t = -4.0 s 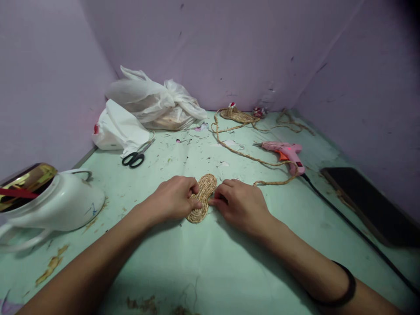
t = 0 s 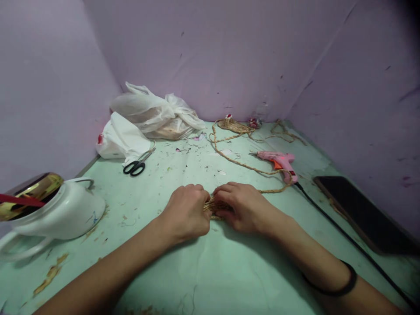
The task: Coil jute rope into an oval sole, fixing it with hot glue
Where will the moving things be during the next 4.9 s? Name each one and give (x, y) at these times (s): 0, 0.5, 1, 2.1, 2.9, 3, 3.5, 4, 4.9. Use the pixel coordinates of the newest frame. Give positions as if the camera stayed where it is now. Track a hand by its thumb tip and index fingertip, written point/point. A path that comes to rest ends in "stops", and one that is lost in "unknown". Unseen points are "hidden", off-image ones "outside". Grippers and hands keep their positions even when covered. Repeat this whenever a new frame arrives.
oval coiled jute sole: (210, 208) (215, 209) (210, 223) (195, 181) (195, 185) (195, 186) (194, 185) stops
pink hot glue gun: (281, 163) (281, 163) (281, 163) hidden (247, 178) (247, 178) (246, 179) (244, 181) (242, 185)
braided jute rope strand: (253, 169) (255, 169) (255, 168) (240, 160) stops
left hand: (210, 211)/(206, 213) (208, 206)/(204, 208) (210, 218)/(211, 204) (199, 179)/(196, 170) (196, 182)/(198, 174) (196, 181)/(198, 174) stops
right hand: (220, 211)/(217, 209) (230, 204)/(226, 200) (232, 203)/(229, 199) unknown

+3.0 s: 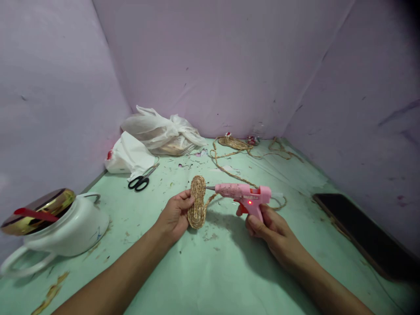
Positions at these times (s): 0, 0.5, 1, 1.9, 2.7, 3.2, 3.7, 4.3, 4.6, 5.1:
oval coiled jute sole: (197, 202) (196, 201) (195, 201) (195, 199) (195, 228) (198, 226) (218, 231) (219, 231) (219, 231) (222, 228)
pink hot glue gun: (247, 196) (246, 197) (243, 199) (242, 203) (285, 173) (287, 178) stops
braided jute rope strand: (240, 179) (240, 179) (240, 179) (240, 179) (240, 179) (250, 187) (249, 188) (251, 190) stops
left hand: (198, 198)/(199, 191) (198, 198)/(197, 191) (196, 198)/(197, 189) (195, 197)/(197, 190) (200, 220)/(199, 209) (199, 220)/(200, 213) (211, 226)/(223, 229) (212, 252)/(210, 253) (216, 249)/(213, 251) (214, 243)/(214, 240)
right hand: (246, 213)/(241, 216) (247, 214)/(246, 219) (244, 217)/(244, 223) (246, 220)/(241, 220) (286, 175)/(293, 179) (223, 227)/(224, 225) (249, 232)/(245, 238) (231, 242)/(246, 246) (228, 239)/(246, 250) (228, 240)/(242, 249)

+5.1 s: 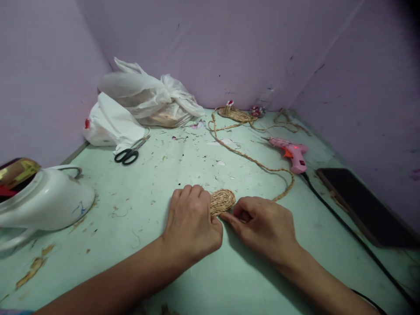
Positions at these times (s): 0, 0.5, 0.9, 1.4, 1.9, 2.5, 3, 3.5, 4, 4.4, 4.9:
oval coiled jute sole: (217, 202) (219, 201) (219, 201) (216, 202) (215, 203) (207, 209) (210, 207) (212, 206) (211, 200) (210, 202) (218, 197)
left hand: (209, 216)/(209, 213) (208, 212)/(208, 214) (209, 211)/(208, 216) (208, 210)/(207, 214) (209, 210)/(209, 213) (208, 215)/(216, 207) (207, 214)/(209, 216) (207, 210)/(207, 218) (207, 206)/(208, 209) (207, 206)/(209, 207) (206, 207)/(206, 202)
right hand: (223, 213)/(238, 221) (233, 215)/(240, 214) (232, 203)/(240, 210) (224, 209)/(220, 213) (222, 211)/(217, 213) (222, 213)/(214, 209) (221, 211)/(211, 212) (218, 211)/(210, 212) (218, 210)/(213, 213) (220, 211)/(212, 214) (266, 177)/(260, 177)

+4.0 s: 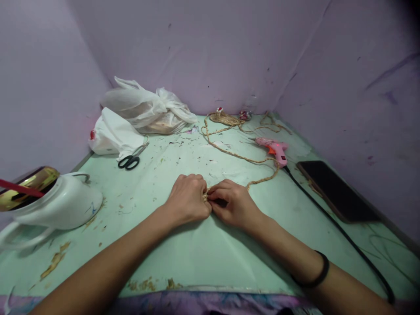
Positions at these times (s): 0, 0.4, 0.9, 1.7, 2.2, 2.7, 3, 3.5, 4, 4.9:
oval coiled jute sole: (205, 195) (205, 197) (211, 191) (193, 180) (206, 189) (203, 178) (199, 181) (197, 188) (200, 186) (201, 186)
braided jute rope strand: (241, 158) (242, 157) (239, 156) (233, 154) (241, 159) stops
left hand: (202, 200)/(203, 202) (203, 200)/(204, 201) (201, 200)/(202, 196) (189, 178)/(195, 178) (202, 191)/(206, 189) (198, 190)/(202, 172) (165, 159)/(170, 166) (189, 186)/(184, 188) (191, 189)/(188, 182) (186, 193)/(198, 177)
right hand: (212, 203)/(208, 206) (214, 204)/(207, 207) (248, 170)/(243, 171) (251, 168)/(248, 169) (223, 185)/(220, 190) (233, 190)/(229, 185) (241, 180)/(235, 175) (218, 195)/(207, 189) (219, 193)/(205, 186) (242, 185)/(240, 193)

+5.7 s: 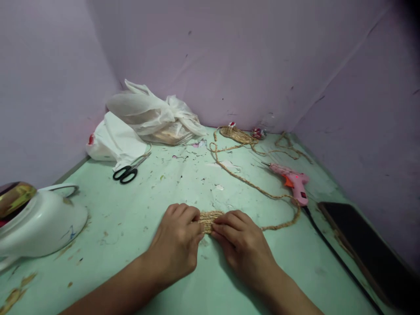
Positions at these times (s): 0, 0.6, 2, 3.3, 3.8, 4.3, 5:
left hand: (199, 231)/(201, 239) (183, 194)/(183, 196) (194, 288)/outside (178, 199)/(177, 195) (183, 199)/(182, 197) (199, 218)/(202, 210) (203, 230)/(208, 219)
right hand: (216, 229)/(209, 232) (281, 207)/(286, 220) outside unknown

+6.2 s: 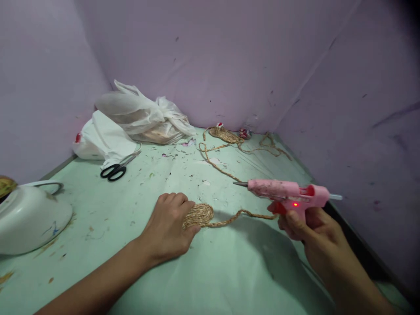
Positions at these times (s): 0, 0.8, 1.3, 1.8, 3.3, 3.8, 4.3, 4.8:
pink hot glue gun: (291, 196) (254, 215) (255, 214) (262, 210) (268, 209) (272, 205) (275, 204) (277, 202)
left hand: (196, 224)/(197, 211) (189, 223)/(195, 215) (189, 220)/(197, 205) (191, 212)/(196, 195) (191, 213)/(194, 196) (192, 213)/(196, 196) (191, 215)/(196, 198) (190, 217)/(199, 199)
right hand: (282, 213)/(274, 208) (257, 230)/(251, 224) (256, 228)/(249, 222) (263, 222)/(253, 217) (268, 220)/(262, 221) (272, 217)/(264, 216) unknown

